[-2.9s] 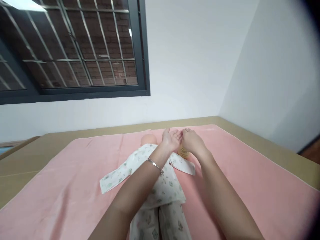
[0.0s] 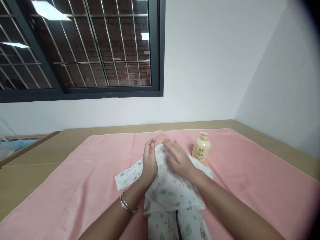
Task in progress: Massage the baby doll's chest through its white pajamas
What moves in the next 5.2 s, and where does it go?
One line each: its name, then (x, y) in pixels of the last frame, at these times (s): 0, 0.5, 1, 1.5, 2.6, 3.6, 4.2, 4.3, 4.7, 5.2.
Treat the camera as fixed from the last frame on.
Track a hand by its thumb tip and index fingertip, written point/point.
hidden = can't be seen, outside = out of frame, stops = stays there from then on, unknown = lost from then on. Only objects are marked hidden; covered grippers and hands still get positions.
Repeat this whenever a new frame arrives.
left hand: (152, 145)/(154, 140) (155, 154)/(157, 150) (154, 154)/(154, 149) (155, 154)/(156, 149) (164, 162)/(164, 153) (161, 156)/(159, 149) (164, 162)/(164, 157) (164, 159)/(162, 153) (163, 156)/(160, 149) (162, 157)/(161, 150)
right hand: (167, 155)/(161, 142) (165, 162)/(161, 152) (166, 165)/(165, 154) (166, 158)/(166, 149) (169, 154)/(170, 147) (167, 161)/(169, 151) (168, 155)/(170, 145) (169, 156)/(169, 147) (168, 161)/(168, 153) (169, 156)/(168, 149)

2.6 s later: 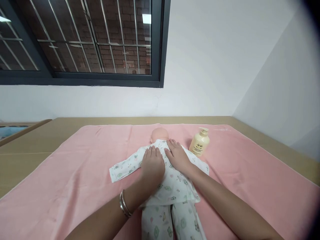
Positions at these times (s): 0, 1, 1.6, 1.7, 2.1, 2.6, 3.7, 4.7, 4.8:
baby doll in white pajamas: (166, 175) (162, 176) (165, 176) (164, 175) (162, 176) (163, 176) (162, 176) stops
left hand: (161, 156)/(161, 147) (158, 149)/(156, 143) (161, 156)/(160, 151) (161, 153)/(159, 147) (159, 150)/(157, 143) (159, 150)/(158, 144) (158, 153)/(159, 147) (151, 151)/(151, 143) (151, 151)/(151, 143)
right hand: (166, 148)/(167, 140) (163, 155)/(166, 145) (165, 149)/(168, 139) (166, 150)/(166, 141) (164, 155)/(165, 147) (165, 150)/(165, 143) (165, 157)/(163, 148) (162, 162)/(157, 152) (162, 163)/(158, 152)

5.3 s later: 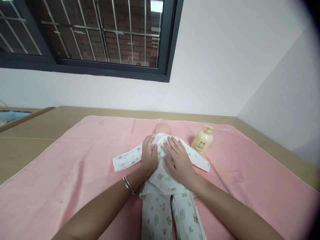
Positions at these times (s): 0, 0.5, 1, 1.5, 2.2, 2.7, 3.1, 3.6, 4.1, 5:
left hand: (154, 144)/(154, 137) (162, 179)/(163, 167) (163, 184)/(166, 181) (164, 186)/(164, 192) (181, 211)/(179, 220) (189, 121)/(194, 124) (182, 124)/(193, 128) (175, 145)/(191, 144) (172, 165)/(180, 145) (156, 147)/(153, 137)
right hand: (165, 156)/(161, 145) (177, 183)/(173, 168) (185, 182)/(180, 184) (177, 184)/(180, 190) (187, 222)/(179, 210) (209, 133)/(205, 123) (196, 128)/(194, 121) (167, 169)/(167, 143) (157, 211)/(154, 171) (167, 157)/(157, 149)

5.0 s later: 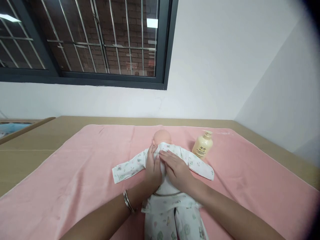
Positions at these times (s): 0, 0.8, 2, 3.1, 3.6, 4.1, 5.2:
baby doll in white pajamas: (166, 179) (168, 180) (167, 180) (167, 173) (166, 174) (168, 174) (168, 179)
left hand: (157, 155)/(153, 145) (164, 166)/(164, 153) (186, 190)/(187, 168) (168, 162)/(165, 150) (163, 157)/(163, 149) (167, 164)/(164, 152) (164, 155)/(160, 146)
right hand: (169, 164)/(158, 156) (166, 160)/(158, 153) (170, 157)/(169, 146) (174, 186)/(180, 168) (187, 196)/(177, 180) (168, 147)/(168, 143) (170, 152)/(169, 144)

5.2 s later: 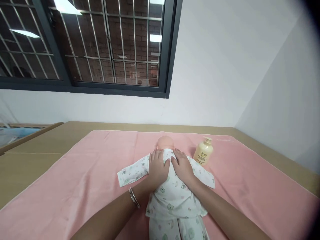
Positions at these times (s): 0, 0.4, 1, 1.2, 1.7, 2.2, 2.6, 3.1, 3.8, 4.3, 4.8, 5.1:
left hand: (167, 160)/(163, 151) (166, 158)/(163, 149) (172, 167)/(169, 155) (167, 159)/(164, 150) (166, 160)/(162, 152) (163, 155)/(161, 148) (165, 157)/(167, 150) (168, 166)/(165, 156) (164, 159)/(164, 151) (162, 159)/(163, 152) (155, 159)/(158, 151) (156, 158)/(159, 152)
right hand: (173, 157)/(172, 149) (170, 162)/(173, 152) (175, 157)/(173, 150) (173, 166)/(173, 155) (174, 157)/(173, 149) (171, 153)/(172, 147) (170, 162)/(171, 154) (170, 159)/(166, 151) (169, 159)/(172, 149) (169, 160)/(173, 151) (164, 170)/(164, 156) (165, 170)/(164, 156)

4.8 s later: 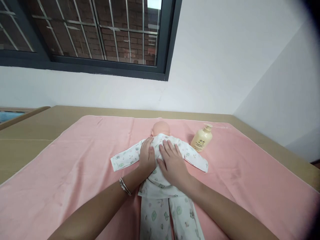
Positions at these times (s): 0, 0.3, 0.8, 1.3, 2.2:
left hand: (151, 147)/(154, 138) (152, 146)/(155, 139) (154, 144)/(154, 137) (181, 132)/(181, 129) (182, 133)/(188, 138)
right hand: (160, 157)/(160, 144) (161, 158)/(161, 144) (159, 162)/(160, 146) (195, 134)/(200, 125) (200, 133)/(203, 123)

